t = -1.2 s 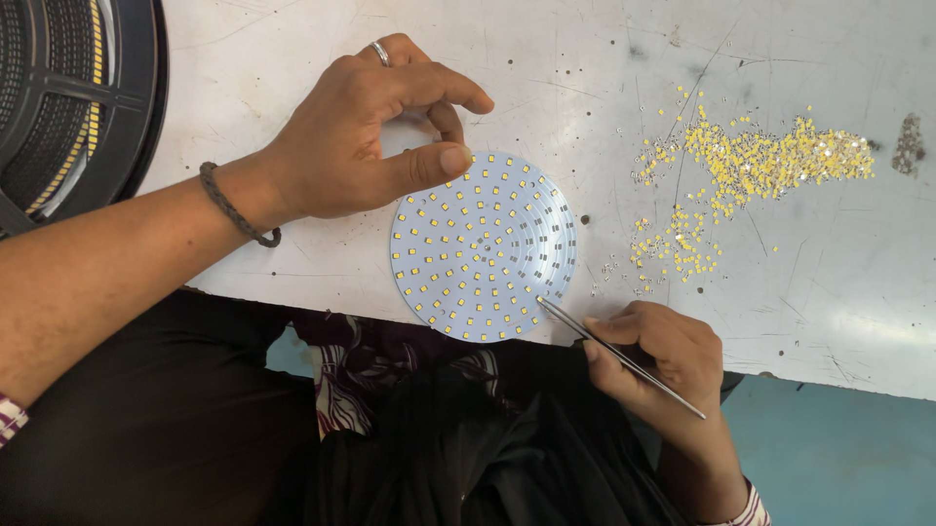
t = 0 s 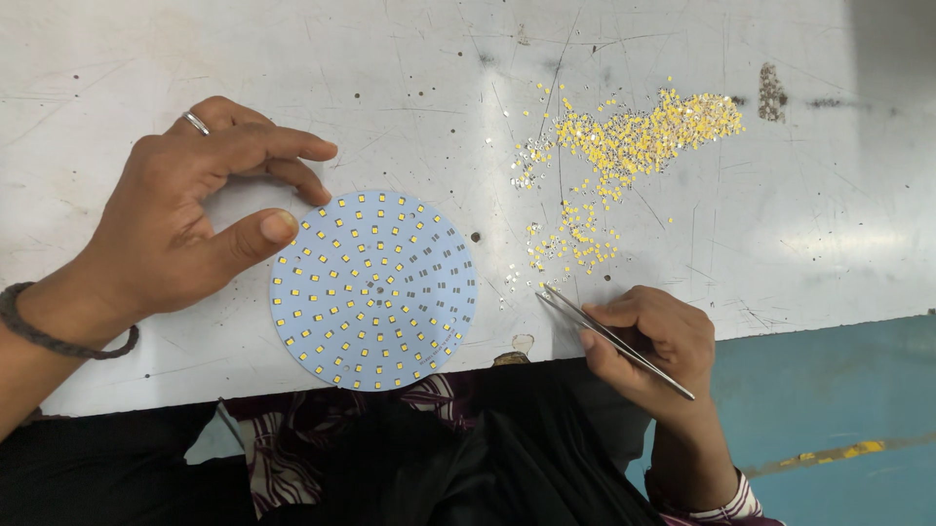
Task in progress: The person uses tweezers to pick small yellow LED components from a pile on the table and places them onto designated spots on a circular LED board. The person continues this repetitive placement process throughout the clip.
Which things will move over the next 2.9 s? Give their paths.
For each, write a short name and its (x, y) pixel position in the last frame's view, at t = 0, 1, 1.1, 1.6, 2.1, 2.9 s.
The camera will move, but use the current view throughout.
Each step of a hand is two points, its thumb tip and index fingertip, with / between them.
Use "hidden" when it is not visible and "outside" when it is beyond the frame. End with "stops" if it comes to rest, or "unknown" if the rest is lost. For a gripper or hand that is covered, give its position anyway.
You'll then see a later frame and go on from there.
metal tweezers: (616, 342) (523, 375) (505, 369) (496, 367) (640, 323) (621, 316)
small yellow LED chip: (540, 286) (442, 322) (423, 316) hidden hidden hidden
left hand: (300, 245)/(323, 165) (305, 239)/(319, 167) (305, 241)/(316, 168) (302, 245)/(315, 169) (317, 242)/(336, 168) (327, 233)/(348, 164)
right hand: (580, 329)/(597, 312) (492, 361)/(508, 347) (473, 357)/(487, 344) (466, 361)/(478, 341) (614, 303)/(626, 294) (591, 301)/(603, 291)

